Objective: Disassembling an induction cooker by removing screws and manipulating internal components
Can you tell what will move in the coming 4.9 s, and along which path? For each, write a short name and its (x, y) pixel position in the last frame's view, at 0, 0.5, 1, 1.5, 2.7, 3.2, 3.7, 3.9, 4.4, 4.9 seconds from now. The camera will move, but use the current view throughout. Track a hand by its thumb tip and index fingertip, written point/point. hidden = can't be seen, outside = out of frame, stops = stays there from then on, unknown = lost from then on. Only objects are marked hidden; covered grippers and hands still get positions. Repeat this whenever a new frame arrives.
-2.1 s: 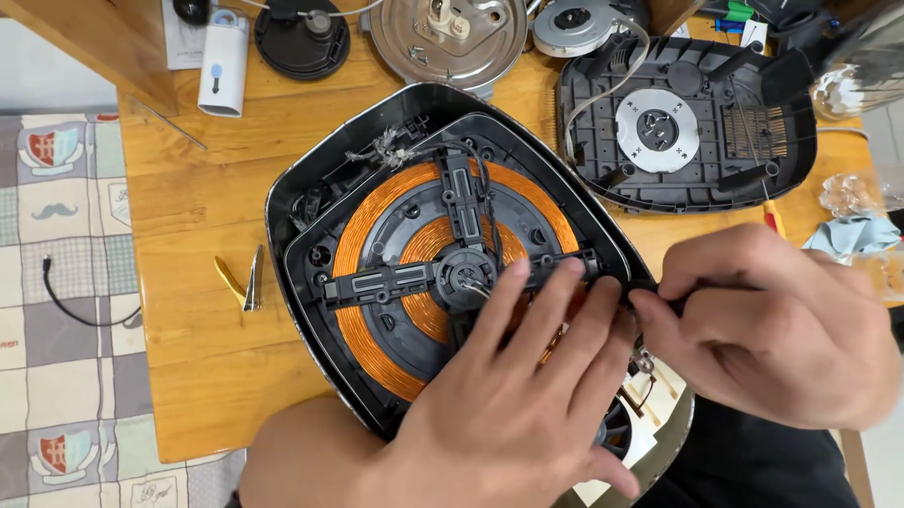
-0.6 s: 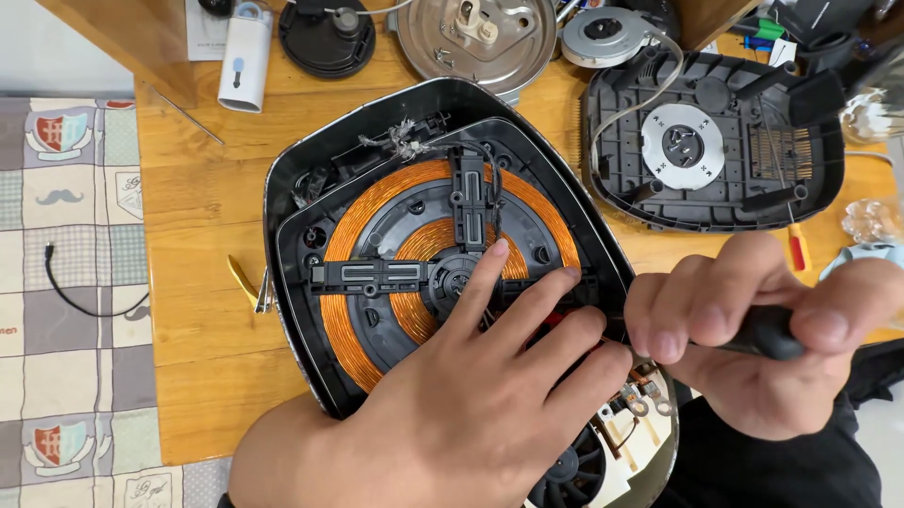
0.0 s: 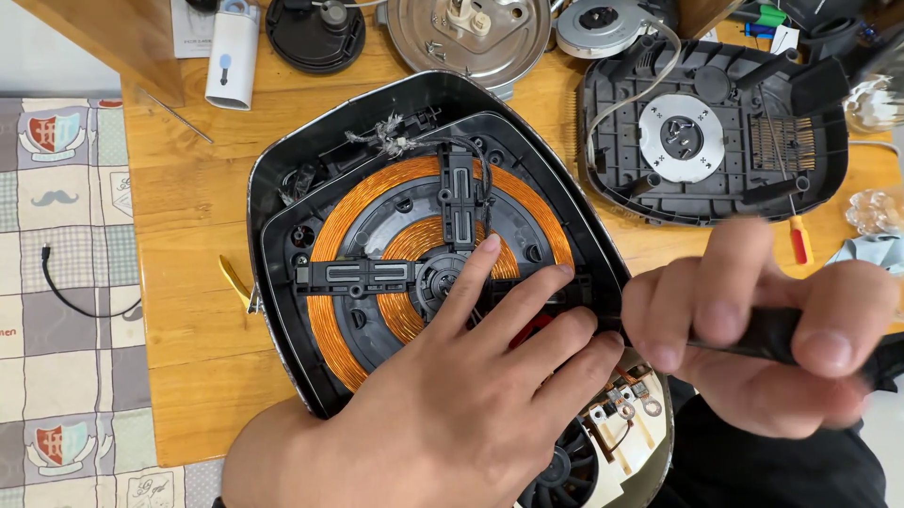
black-handled screwdriver: (749, 333) (724, 359) (728, 361) (733, 362) (760, 386) (757, 390) (754, 381) (738, 385) (742, 388) (749, 391)
right hand: (805, 391)/(815, 371) (835, 427)/(810, 400) (835, 448)/(811, 428) (838, 440)/(820, 434) (832, 431)/(828, 454) (842, 446)/(833, 460) (843, 416)/(808, 442) (862, 462)/(821, 450) (859, 450)/(837, 458) (837, 447)/(831, 459)

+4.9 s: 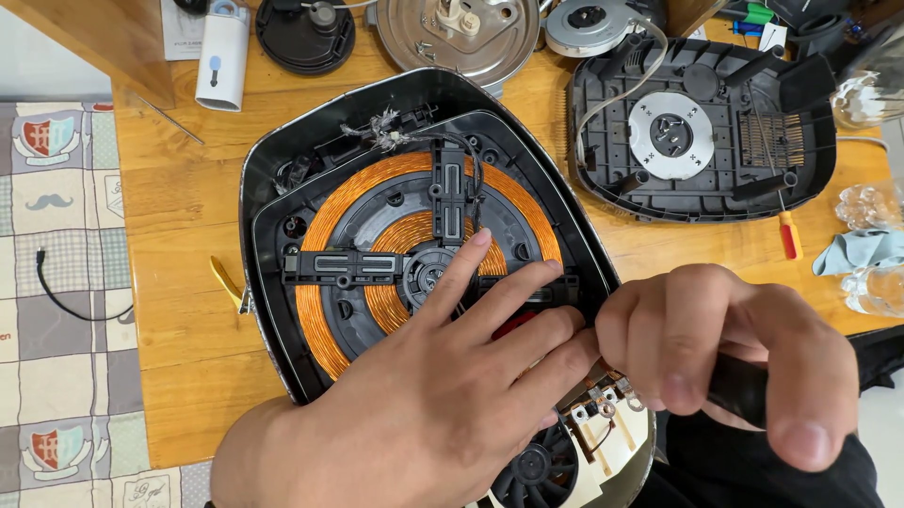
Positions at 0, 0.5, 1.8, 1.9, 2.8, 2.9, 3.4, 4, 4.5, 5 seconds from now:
black-handled screwdriver: (727, 384) (731, 387) (719, 400) (729, 404) (723, 404) (724, 405) (722, 401) (734, 415) stops
right hand: (811, 437)/(805, 449) (833, 427)/(822, 456) (802, 492)/(796, 477) (805, 473)/(800, 470) (834, 500)/(792, 491) (831, 465)/(799, 470) (822, 469)/(801, 473) (809, 466)/(798, 460) (801, 459)/(801, 459) (802, 465)/(794, 458)

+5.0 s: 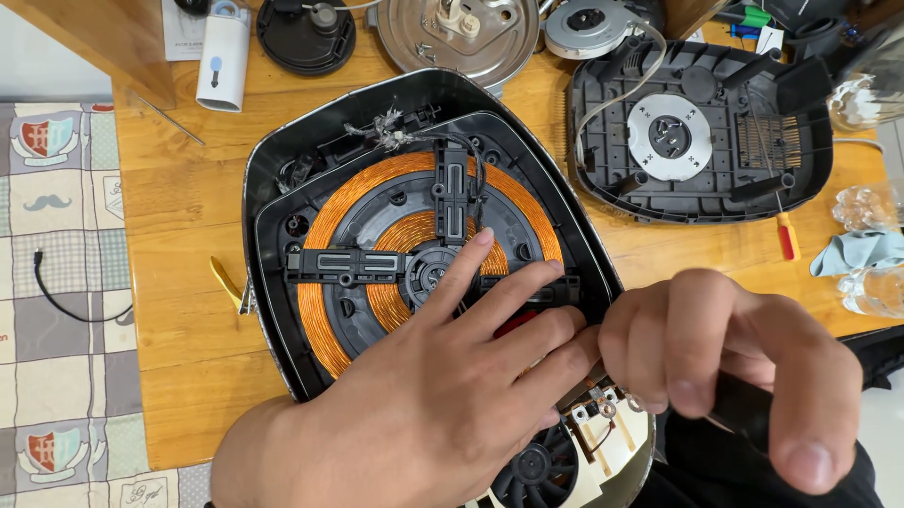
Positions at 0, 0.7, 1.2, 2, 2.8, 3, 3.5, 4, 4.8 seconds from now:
black-handled screwdriver: (733, 404) (736, 408) (739, 405) (735, 407) (725, 401) (740, 394) (745, 392) (748, 393) (746, 407)
right hand: (805, 455)/(796, 448) (824, 500)/(803, 497) (821, 482)/(816, 493) (813, 476)/(808, 482) (816, 455)/(809, 465) (822, 445)/(811, 460) (830, 459)/(823, 479) (815, 481)/(803, 473) (836, 440)/(808, 474)

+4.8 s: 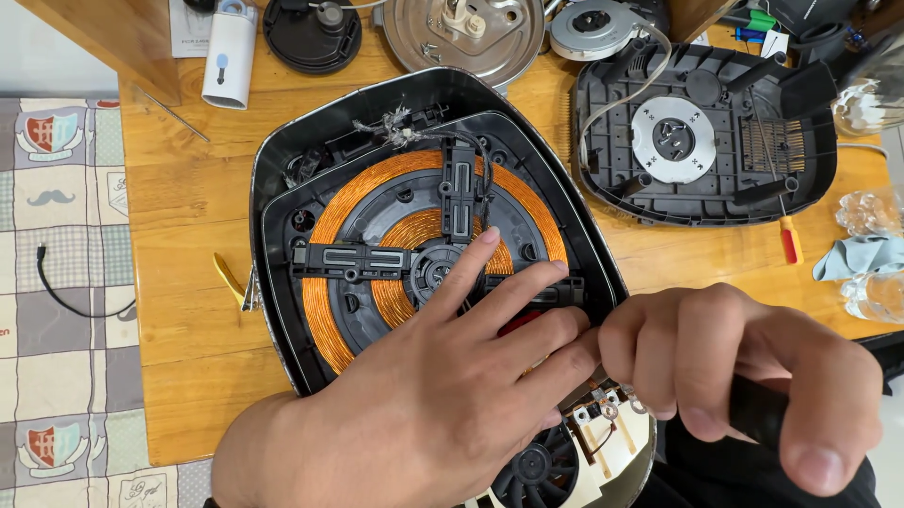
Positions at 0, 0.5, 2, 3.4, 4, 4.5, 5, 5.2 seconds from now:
right hand: (839, 442)/(811, 476) (847, 447)/(815, 477) (812, 476)/(801, 484) (810, 469)/(809, 482) (818, 463)/(812, 481) (821, 482)/(816, 493) (828, 496)/(805, 487) (818, 472)/(805, 478)

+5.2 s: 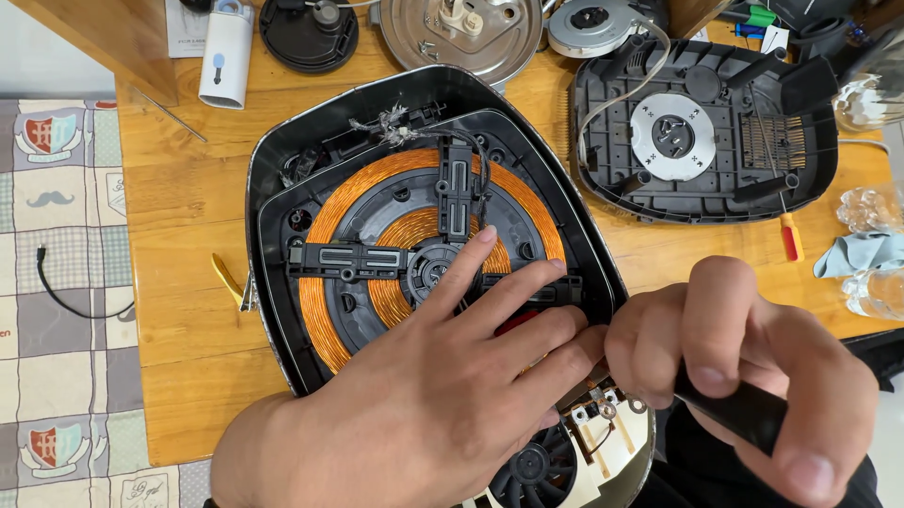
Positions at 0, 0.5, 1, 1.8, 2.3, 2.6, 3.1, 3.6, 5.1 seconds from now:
black-handled screwdriver: (727, 405) (733, 404) (732, 400) (750, 388) (743, 393) (739, 407) (744, 403) (740, 412) (749, 405)
left hand: (551, 388)/(587, 356) (545, 390)/(592, 349) (559, 401)/(590, 354) (553, 399)/(587, 356) (557, 405)/(586, 358) stops
right hand: (813, 476)/(800, 481) (825, 464)/(812, 465) (817, 454)/(806, 461) (822, 443)/(821, 466) (828, 450)/(819, 464) (820, 487)/(821, 485) (810, 461)/(809, 467) (820, 484)/(815, 476) (836, 462)/(831, 473)

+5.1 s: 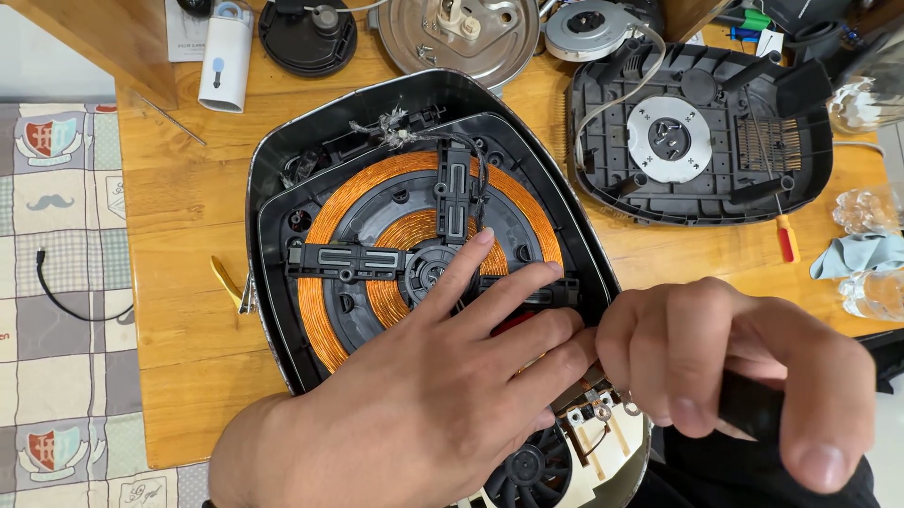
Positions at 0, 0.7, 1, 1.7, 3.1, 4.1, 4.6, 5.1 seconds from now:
black-handled screwdriver: (742, 402) (747, 395) (746, 399) (704, 409) (696, 426) (704, 438) (748, 357) (785, 291)
left hand: (552, 405)/(582, 359) (555, 396)/(584, 358) (552, 401)/(584, 358) (623, 476)/(607, 322) (649, 485)/(619, 329) (655, 502)/(603, 341) (684, 449)/(614, 320) (492, 317)/(526, 326)
right hand: (827, 458)/(822, 469) (857, 483)/(807, 486) (839, 466)/(817, 478) (607, 445)/(666, 430) (619, 384)/(682, 423) (653, 433)/(695, 449) (789, 397)/(774, 365) outside/(860, 312)

